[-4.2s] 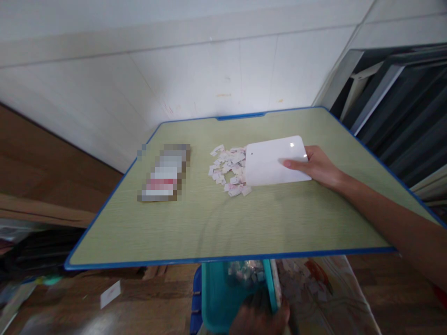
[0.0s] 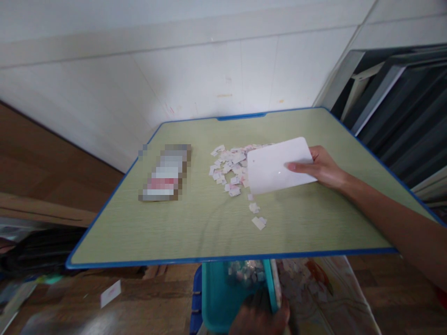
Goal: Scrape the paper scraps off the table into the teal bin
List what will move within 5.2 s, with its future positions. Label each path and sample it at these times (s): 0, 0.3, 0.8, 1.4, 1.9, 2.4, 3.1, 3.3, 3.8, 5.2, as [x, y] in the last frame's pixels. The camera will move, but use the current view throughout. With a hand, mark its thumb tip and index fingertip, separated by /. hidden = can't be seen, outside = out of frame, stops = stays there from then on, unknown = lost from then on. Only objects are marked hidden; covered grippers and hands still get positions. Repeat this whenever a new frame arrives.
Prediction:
white plastic scraper board: [280, 166] [282, 167] [282, 176] [283, 185] [283, 180] [284, 176] [282, 181] [281, 181] [279, 182] [278, 186]
small clump of paper scraps: [258, 221] [258, 221] [258, 222] [265, 227] [263, 236] stops
right hand: [291, 169]/[288, 167] [292, 169]/[289, 166] [293, 174]/[289, 172] [293, 181]/[289, 178] [294, 178]/[291, 176] [293, 175]/[288, 171] [293, 178]/[288, 176] [292, 178]/[287, 175] [291, 180]/[284, 176] [289, 183]/[283, 181]

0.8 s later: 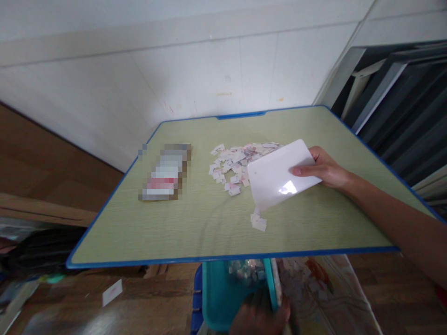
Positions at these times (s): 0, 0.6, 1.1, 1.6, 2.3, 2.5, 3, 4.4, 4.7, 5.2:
white plastic scraper board: [282, 175] [283, 184] [283, 178] [284, 174] [282, 180] [282, 180] [279, 181] [278, 185] stops
small clump of paper scraps: [258, 221] [265, 226] [264, 235] stops
right hand: [293, 173]/[289, 170] [294, 180]/[289, 177] [294, 177]/[291, 175] [294, 173]/[288, 170] [293, 177]/[288, 175] [293, 177]/[287, 174] [291, 179]/[284, 174] [289, 182]/[283, 180] stops

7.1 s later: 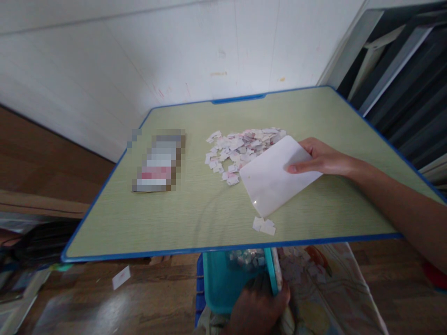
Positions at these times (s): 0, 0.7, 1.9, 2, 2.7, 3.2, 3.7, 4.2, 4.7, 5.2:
white plastic scraper board: [279, 175] [277, 179] [301, 192] [303, 191] [304, 197] [289, 170] [281, 160] [280, 164] [280, 167] [284, 158]
small clump of paper scraps: [264, 225] [265, 227] [314, 241] [317, 242] [321, 248] hidden hidden hidden hidden hidden
right hand: [291, 171]/[282, 168] [292, 176]/[280, 170] [312, 181]/[304, 181] [314, 181]/[305, 180] [314, 186]/[304, 185] [300, 163]/[290, 158] [293, 157]/[285, 152] [292, 162]/[283, 157] [291, 164]/[283, 160] [294, 155]/[286, 151]

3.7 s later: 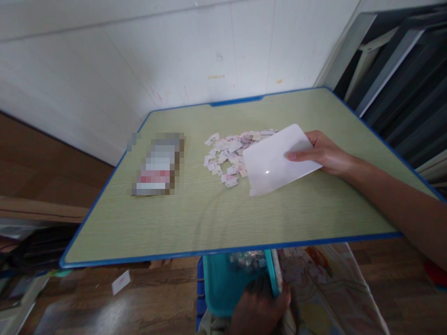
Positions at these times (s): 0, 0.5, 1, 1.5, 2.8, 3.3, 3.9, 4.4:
white plastic scraper board: [279, 161] [279, 165] [278, 169] [282, 159] [291, 190] [288, 159] [286, 139] [285, 142]
small white paper scrap: [252, 194] [252, 194] [252, 194] [252, 194] [292, 245] hidden hidden hidden
right hand: [291, 158]/[283, 154] [290, 163]/[282, 159] [289, 165]/[282, 161] [292, 156]/[284, 152] [303, 182]/[297, 179] [298, 154]/[290, 149] [296, 142]/[292, 136] [293, 145]/[292, 140]

